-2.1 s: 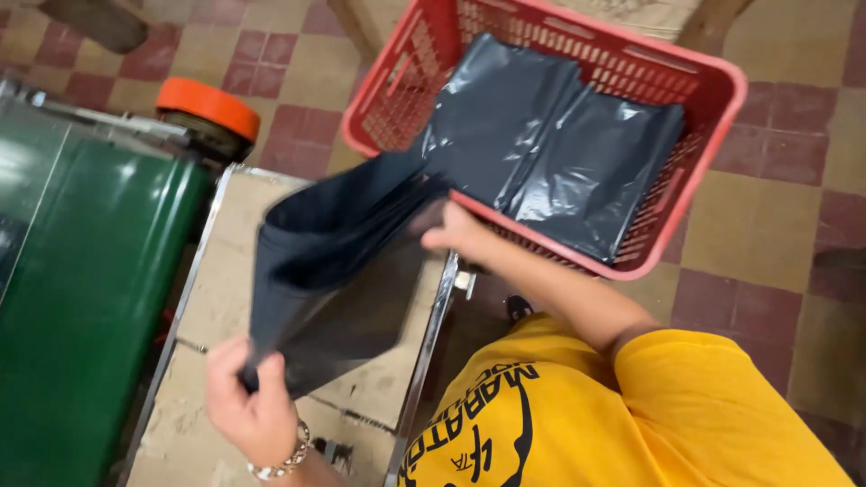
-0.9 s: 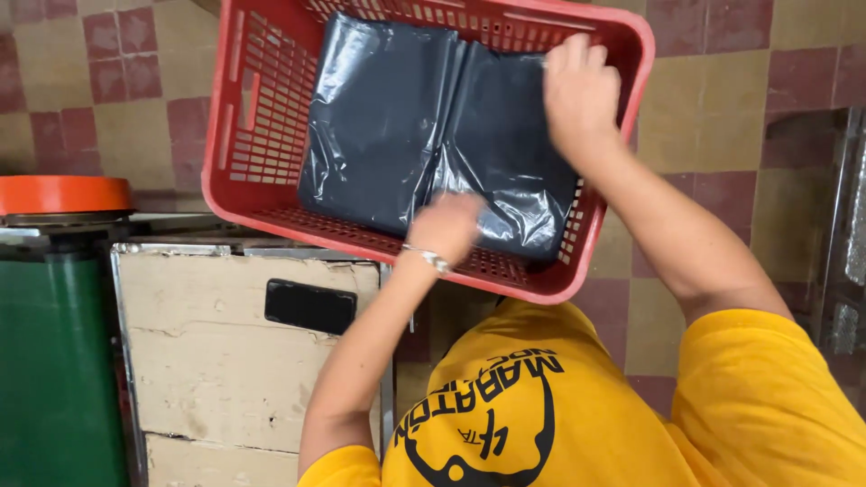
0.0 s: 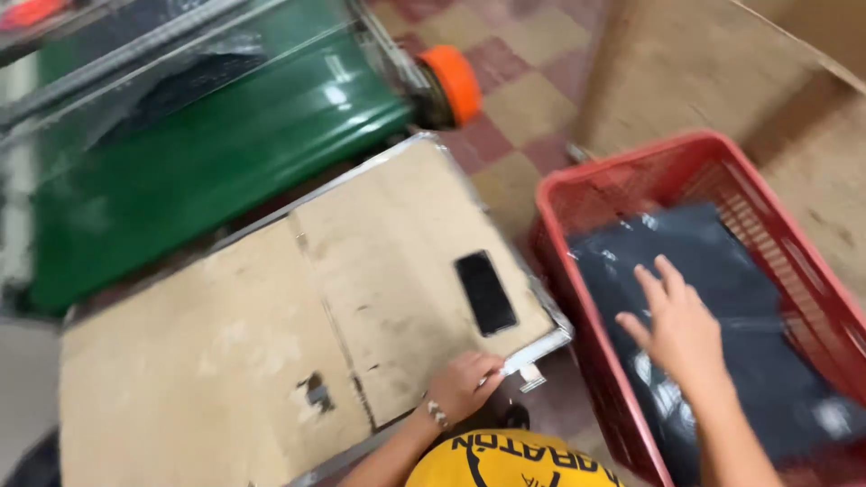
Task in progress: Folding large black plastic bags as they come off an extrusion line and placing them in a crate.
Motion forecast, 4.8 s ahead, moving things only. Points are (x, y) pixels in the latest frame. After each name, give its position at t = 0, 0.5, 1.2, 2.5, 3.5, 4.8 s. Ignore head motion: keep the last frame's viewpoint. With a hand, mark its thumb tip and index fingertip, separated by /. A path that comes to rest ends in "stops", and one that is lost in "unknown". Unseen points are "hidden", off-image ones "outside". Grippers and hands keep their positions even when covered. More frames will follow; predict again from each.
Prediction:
left hand: (499, 374)/(501, 371) (361, 428)/(363, 432) (227, 401)/(237, 396) (217, 384)/(217, 388) stops
right hand: (622, 320)/(641, 271) (356, 344)/(350, 310) (339, 329)/(347, 296) stops

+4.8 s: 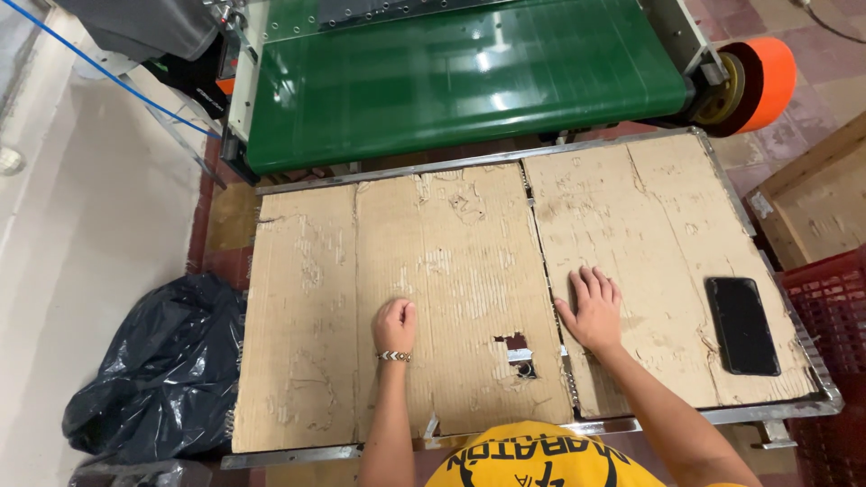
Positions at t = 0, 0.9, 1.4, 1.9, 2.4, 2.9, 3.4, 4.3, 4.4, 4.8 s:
black plastic bag: (406, 7) (406, 7) (406, 7) (440, 57) (457, 188) (471, 313) (487, 242) (464, 247) (468, 243) (473, 205)
left hand: (410, 303)/(409, 307) (433, 243)/(435, 244) (437, 182)/(446, 190) (401, 184)/(419, 180) (393, 348)/(380, 340) (330, 158)/(339, 162) (329, 350)/(317, 377) (497, 391)/(495, 366) (473, 380)/(459, 340) (443, 304)/(432, 275)
right hand: (554, 300)/(571, 272) (540, 319)/(570, 272) (546, 315)/(572, 274) (545, 311)/(572, 270) (607, 241)/(640, 217) (723, 425)/(705, 404) (648, 324)/(647, 332) (499, 411)/(488, 390) (528, 386)/(514, 353) (497, 318)/(491, 285)

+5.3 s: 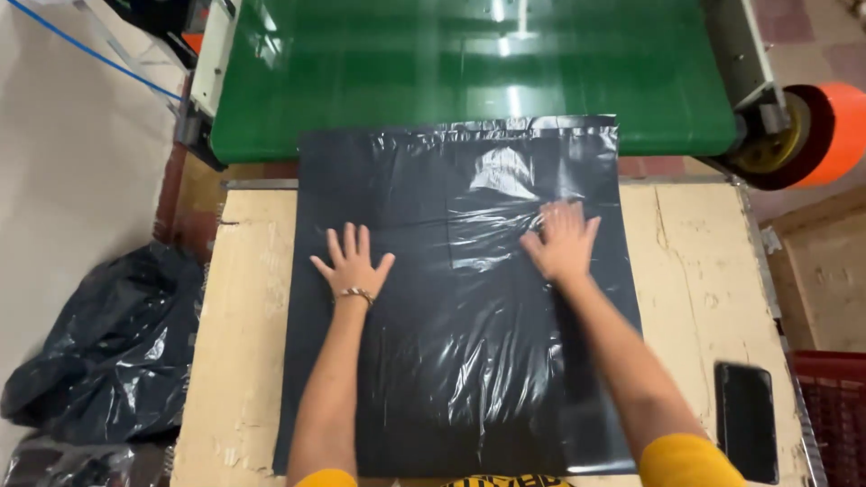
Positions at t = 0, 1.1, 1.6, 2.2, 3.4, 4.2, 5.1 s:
black plastic bag: (460, 298) (473, 329) (465, 339) (462, 322) (463, 391) (491, 397) (574, 393)
left hand: (390, 259)/(364, 230) (327, 268)/(318, 245) (408, 234)/(395, 207) (303, 225)/(301, 213) (373, 410)/(341, 379) (380, 440)/(392, 422) (456, 357)/(447, 358)
right hand: (525, 234)/(543, 204) (615, 265)/(612, 256) (493, 254)/(502, 220) (614, 214)/(621, 207) (536, 407)/(560, 360) (452, 444)/(462, 384) (569, 458)/(555, 444)

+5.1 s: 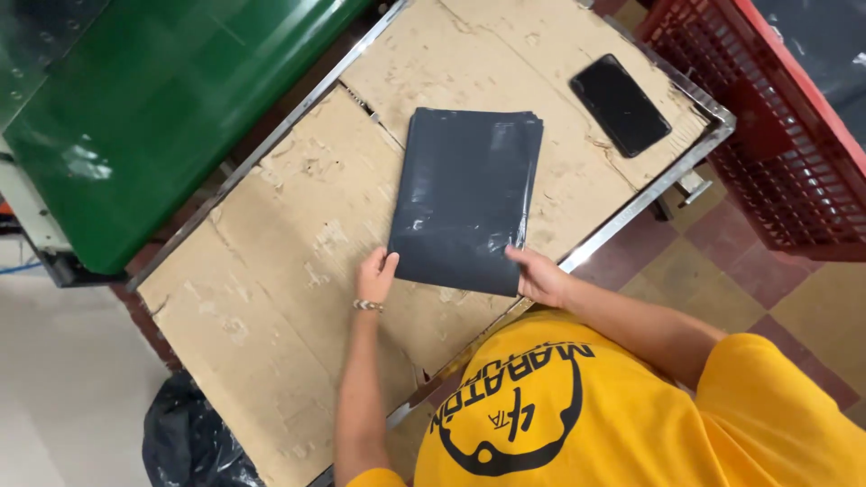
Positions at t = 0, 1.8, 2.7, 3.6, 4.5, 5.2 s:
black plastic bag: (467, 200) outside outside hidden hidden hidden
left hand: (396, 254)/(392, 260) (845, 102)/(841, 82) (802, 164)/(810, 157) (486, 316)/(490, 318) (336, 271)/(338, 276) (334, 272)/(337, 278)
right hand: (505, 247)/(496, 247) outside outside (460, 187)/(441, 151) (446, 183)/(444, 152) (443, 183)/(443, 150)

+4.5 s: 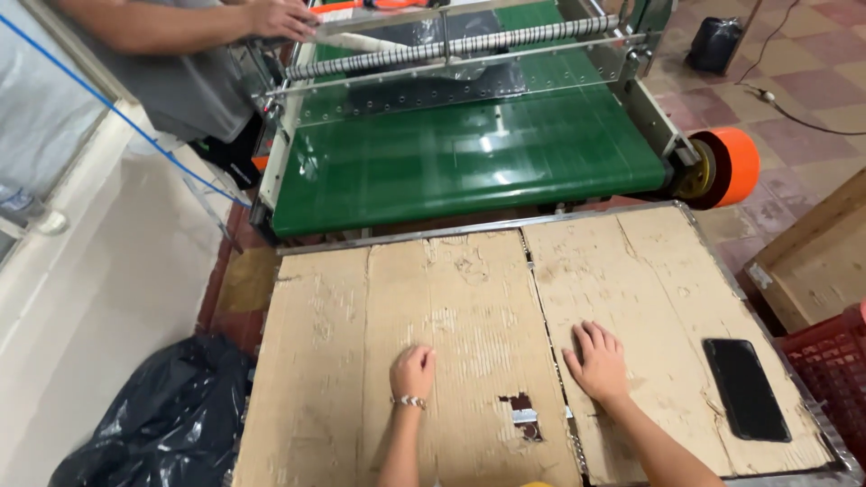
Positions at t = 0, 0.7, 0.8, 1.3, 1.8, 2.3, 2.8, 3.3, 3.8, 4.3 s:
left hand: (432, 352)/(430, 358) (431, 351)/(429, 359) (431, 351)/(429, 360) (430, 351)/(429, 359) (431, 350)/(430, 357) (432, 352)/(428, 357) (432, 352)/(429, 359) (432, 353)/(429, 360) (432, 353)/(429, 359) (435, 339)/(434, 341)

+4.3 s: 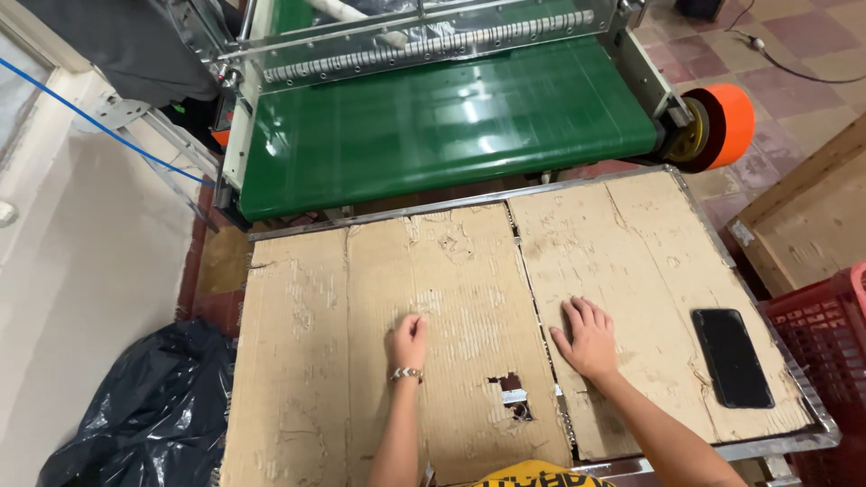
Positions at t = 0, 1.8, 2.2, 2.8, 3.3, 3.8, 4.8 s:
black plastic bag: (426, 20) (430, 297) (448, 245) (444, 234) (435, 263) (450, 252) (445, 237)
right hand: (550, 329)/(563, 302) (648, 366)/(654, 353) (658, 263)/(649, 245) (609, 307)/(621, 299) (588, 404)/(591, 372) (525, 350)/(535, 312) (534, 178)/(546, 168)

